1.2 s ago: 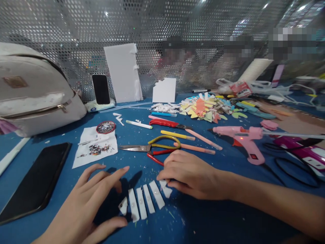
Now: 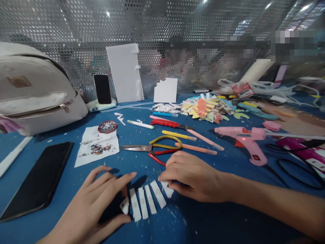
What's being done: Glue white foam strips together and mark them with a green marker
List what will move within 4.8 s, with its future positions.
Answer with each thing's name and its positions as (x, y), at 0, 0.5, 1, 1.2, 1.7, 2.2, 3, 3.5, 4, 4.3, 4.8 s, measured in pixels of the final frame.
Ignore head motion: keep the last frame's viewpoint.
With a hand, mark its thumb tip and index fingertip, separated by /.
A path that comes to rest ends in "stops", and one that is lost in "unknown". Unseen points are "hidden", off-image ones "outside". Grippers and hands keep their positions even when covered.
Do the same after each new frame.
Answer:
left hand: (129, 207)/(134, 174) (129, 209)/(134, 175) (129, 208)/(134, 175) (130, 211)/(134, 174) (143, 228)/(140, 176) (150, 213)/(150, 167) (152, 204)/(156, 166) (153, 204)/(155, 166) (152, 207)/(155, 171) (149, 205)/(155, 171) (148, 204)/(156, 171)
right hand: (172, 182)/(163, 182) (172, 182)/(163, 183) (172, 181)/(162, 182) (172, 182)/(162, 183) (169, 211)/(154, 180) (167, 213)/(151, 183) (164, 215)/(152, 181) (165, 215)/(152, 182) (170, 195)/(154, 185) (169, 193)/(154, 186) (169, 193)/(155, 188)

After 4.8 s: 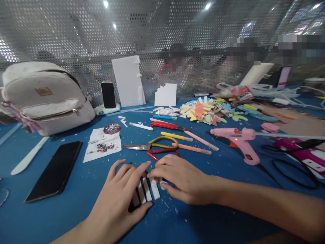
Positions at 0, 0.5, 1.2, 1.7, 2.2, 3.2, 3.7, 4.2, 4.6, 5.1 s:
left hand: (144, 194)/(151, 165) (144, 192)/(152, 164) (145, 196)/(151, 180) (143, 194)/(152, 184) (146, 197)/(153, 190) (146, 196)/(152, 191) (146, 198)/(153, 192) (145, 198)/(152, 179) (147, 205)/(146, 174) (142, 204)/(137, 180)
right hand: (162, 184)/(150, 179) (162, 185)/(150, 180) (164, 183)/(154, 180) (167, 178)/(155, 179) (165, 180)/(154, 181) (164, 181)/(152, 181) (165, 182)/(153, 181) (165, 180)/(153, 177) (163, 193)/(151, 168) (163, 190)/(152, 170)

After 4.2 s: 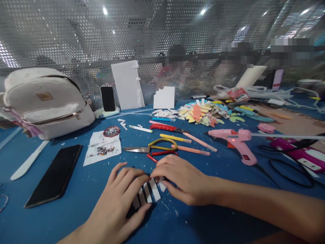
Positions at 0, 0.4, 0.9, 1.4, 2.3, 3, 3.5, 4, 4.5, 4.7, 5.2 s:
left hand: (145, 200)/(152, 181) (147, 208)/(146, 176) (142, 207)/(137, 182) (144, 210)/(134, 183) (141, 213)/(134, 186) (141, 211)/(136, 183) (141, 211)/(136, 184) (139, 206)/(135, 181) (116, 184)/(126, 184) (121, 181)/(131, 178) (145, 130)/(145, 125)
right hand: (165, 181)/(153, 179) (163, 195)/(151, 170) (163, 192)/(151, 172) (165, 222)/(151, 206) (166, 223)/(151, 204) (161, 203)/(150, 173) (163, 195)/(150, 176) (162, 199)/(150, 176) (181, 177)/(162, 185) (183, 182)/(163, 190) (186, 185)/(167, 191)

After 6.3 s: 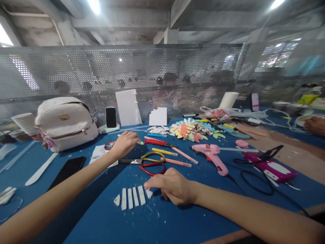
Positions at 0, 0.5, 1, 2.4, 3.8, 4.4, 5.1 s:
white marker with green end: (132, 140) (143, 152) (161, 171) (147, 176) stops
left hand: (139, 145)/(141, 139) (148, 152)/(152, 149) (158, 174)/(167, 168) (153, 230)/(152, 207) (154, 225)/(152, 205) stops
right hand: (163, 186)/(146, 187) (159, 175)/(152, 174) (157, 174)/(153, 174) (144, 182)/(145, 186) (145, 182)/(147, 187) (144, 182)/(148, 186) (146, 184)/(150, 186)

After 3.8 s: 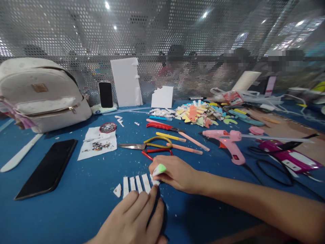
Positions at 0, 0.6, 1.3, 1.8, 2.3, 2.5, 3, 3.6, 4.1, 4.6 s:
white marker with green end: (158, 171) (157, 170) (159, 170) (159, 169) (173, 176) (178, 178) (169, 173) (162, 171) (163, 174) (162, 175)
right hand: (155, 176)/(155, 178) (155, 176)/(156, 177) (157, 178)/(160, 179) (156, 176)/(160, 177) (163, 180)/(157, 178) (165, 183)/(158, 180) (161, 181)/(155, 178) (160, 177)/(159, 178) stops

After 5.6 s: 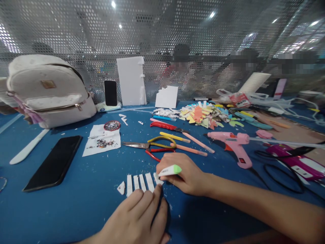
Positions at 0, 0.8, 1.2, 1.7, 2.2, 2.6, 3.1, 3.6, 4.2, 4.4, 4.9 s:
white marker with green end: (169, 171) (167, 169) (166, 167) (164, 168) (162, 167) (160, 165) (161, 169) (161, 168) (161, 168) (161, 167) (164, 162)
left hand: (172, 228)/(166, 199) (172, 226)/(166, 198) (173, 227)/(166, 199) (160, 219)/(166, 202) (161, 220)/(167, 203) (160, 217)/(167, 202) stops
right hand: (162, 175)/(159, 178) (160, 177)/(159, 179) (160, 175)/(159, 178) (159, 176)/(159, 180) (157, 175)/(159, 180) (157, 175)/(156, 177) (169, 174)/(158, 167) (166, 170)/(158, 167) (159, 178)/(160, 175) (158, 178)/(160, 177) (160, 173)/(159, 174)

